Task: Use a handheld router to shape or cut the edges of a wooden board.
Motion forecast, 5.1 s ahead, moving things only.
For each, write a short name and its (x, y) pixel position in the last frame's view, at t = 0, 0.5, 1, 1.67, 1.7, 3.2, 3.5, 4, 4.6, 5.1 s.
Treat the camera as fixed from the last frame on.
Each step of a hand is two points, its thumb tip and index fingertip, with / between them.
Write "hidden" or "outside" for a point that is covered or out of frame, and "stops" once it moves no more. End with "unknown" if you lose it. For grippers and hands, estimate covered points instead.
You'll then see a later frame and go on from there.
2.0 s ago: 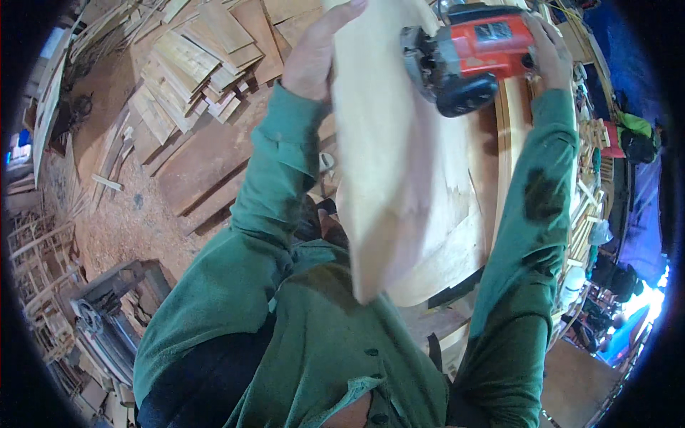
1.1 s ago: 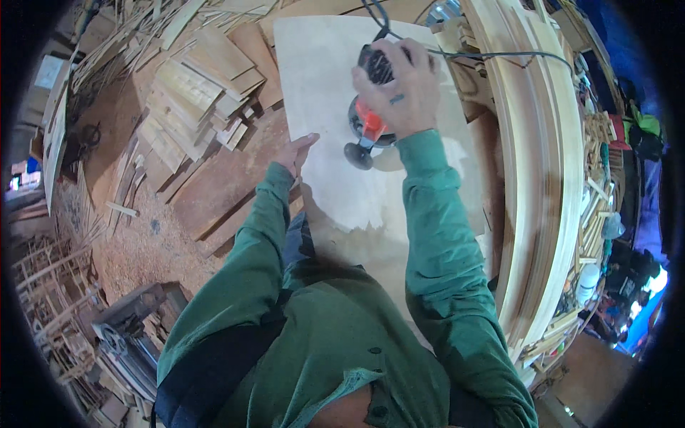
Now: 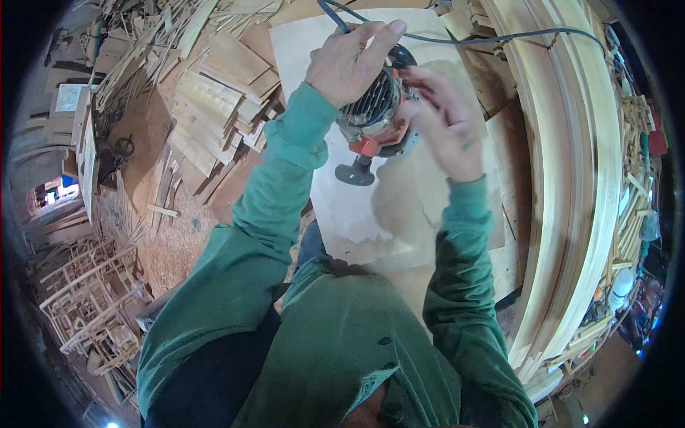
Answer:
orange and black electric router: (375, 112) (376, 110) (375, 110) (375, 111) (376, 111) (398, 102) (479, 69) (552, 89) (579, 68) hidden
large pale plywood board: (385, 171) (385, 171) (385, 171) (385, 171) (385, 171) (363, 160) (408, 180) (506, 194) (536, 155) (555, 157)
left hand: (395, 36)/(386, 31) (390, 37)/(382, 36) (392, 41)/(384, 39) (390, 39)/(383, 38) (391, 39)/(383, 37) (299, 133)/(304, 129) (306, 94)/(312, 103) (474, 9)/(457, 22) (455, 77)/(459, 83) (481, 91)/(489, 95)
right hand: (399, 122)/(410, 79) (401, 78)/(400, 70) (396, 78)/(397, 71) (397, 73)/(395, 71) (397, 72)/(395, 71) (401, 83)/(435, 26) (539, 33)/(542, 12) (464, 403)/(529, 319) (524, 358)/(550, 323) (534, 357)/(561, 339)

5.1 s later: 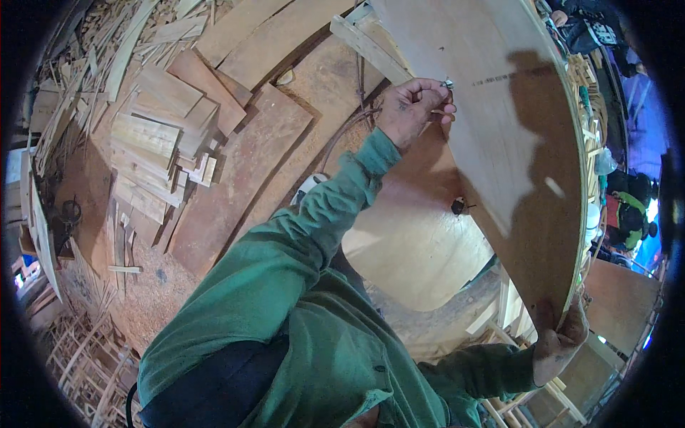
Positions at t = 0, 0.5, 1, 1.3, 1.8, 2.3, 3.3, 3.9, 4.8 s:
orange and black electric router: hidden hidden hidden hidden hidden (542, 57) (510, 59) (531, 64) (370, 104)
large pale plywood board: (508, 134) (515, 137) (516, 140) (517, 138) (509, 141) (493, 127) (471, 113) (508, 156) (348, 194)
left hand: (439, 92)/(447, 93) (454, 89)/(453, 93) (452, 90)/(453, 91) (451, 94)/(451, 92) (449, 88)/(452, 95) (443, 91)/(447, 93) (438, 109)/(435, 95) (479, 109)/(435, 41) (290, 192)/(291, 178)
right hand: (541, 306)/(558, 285) (548, 309)/(568, 289) (546, 314)/(566, 296) (553, 309)/(567, 294) (546, 311)/(560, 292) (538, 316)/(552, 295) (532, 321)/(546, 289) (538, 296)/(547, 265) (407, 215)/(412, 192)

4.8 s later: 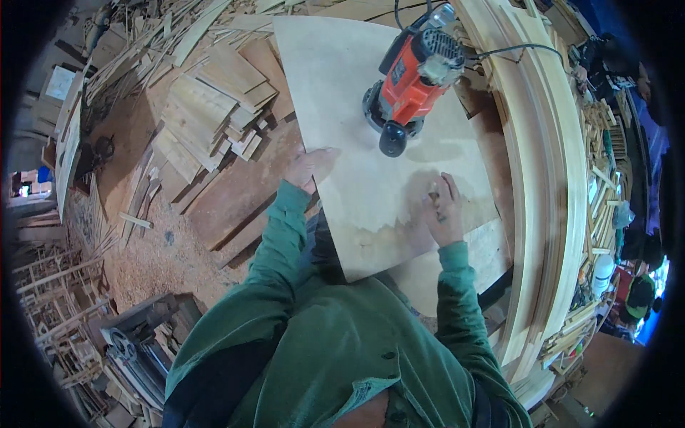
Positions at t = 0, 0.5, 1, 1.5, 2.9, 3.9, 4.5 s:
orange and black electric router: (411, 83) (391, 95) (391, 95) (393, 100) (385, 106) (383, 102) (445, 64)
large pale plywood board: (380, 160) (396, 156) (403, 142) (403, 142) (403, 142) (380, 162) (407, 152)
left hand: (329, 153)/(332, 145) (328, 163)/(330, 162) (385, 35)/(363, 12) (416, 61)/(396, 32) (407, 60)/(389, 37) (312, 152)/(320, 154) (345, 107)/(349, 103)
right hand: (428, 199)/(436, 178) (418, 196)/(429, 178) (440, 176)/(447, 170) (446, 179)/(451, 176) (400, 75)/(395, 73) (448, 145)/(457, 135) (426, 299)/(439, 251)

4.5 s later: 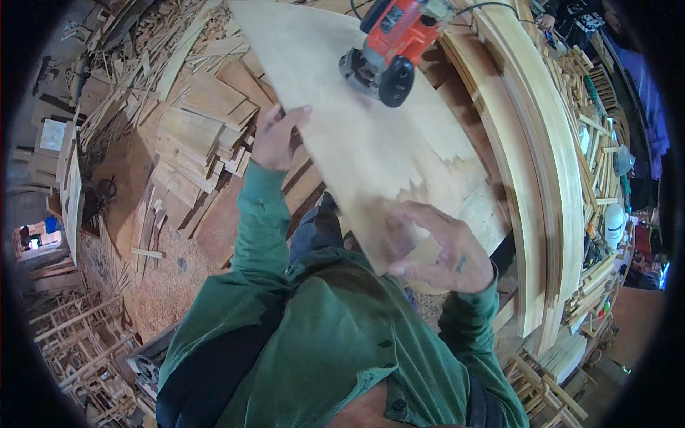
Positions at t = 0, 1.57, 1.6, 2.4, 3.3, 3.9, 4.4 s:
large pale plywood board: (369, 134) (482, 80) (481, 80) (493, 79) (496, 77) (511, 97) (484, 67)
left hand: (301, 106)/(305, 101) (419, 59)/(425, 61) (419, 58)/(424, 61) (426, 56)/(425, 52) (438, 85)/(430, 49) (438, 90)/(430, 52) (420, 59)/(425, 62)
right hand: (399, 266)/(404, 216) (541, 155)/(565, 137) (545, 156)/(569, 137) (551, 110)/(567, 128) (557, 104)/(569, 117) (608, 241)/(612, 225) (552, 102)/(557, 89)

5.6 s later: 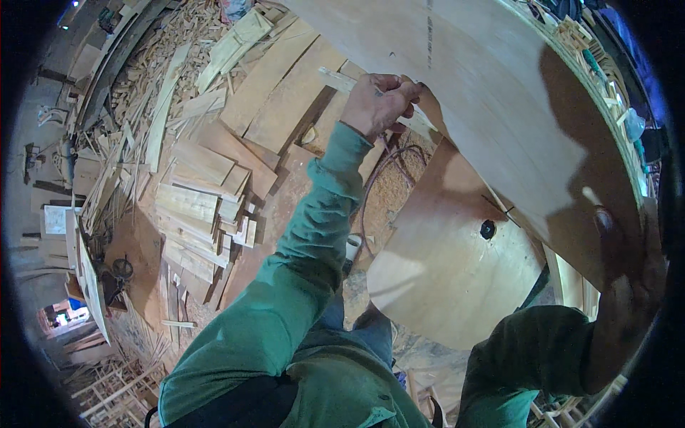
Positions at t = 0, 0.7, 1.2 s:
large pale plywood board: (498, 102) (492, 110) (489, 112)
left hand: (419, 86)/(418, 100) (247, 4)/outside outside
right hand: (605, 216)/(607, 196) (606, 243)/(625, 209) (610, 214)/(625, 190)

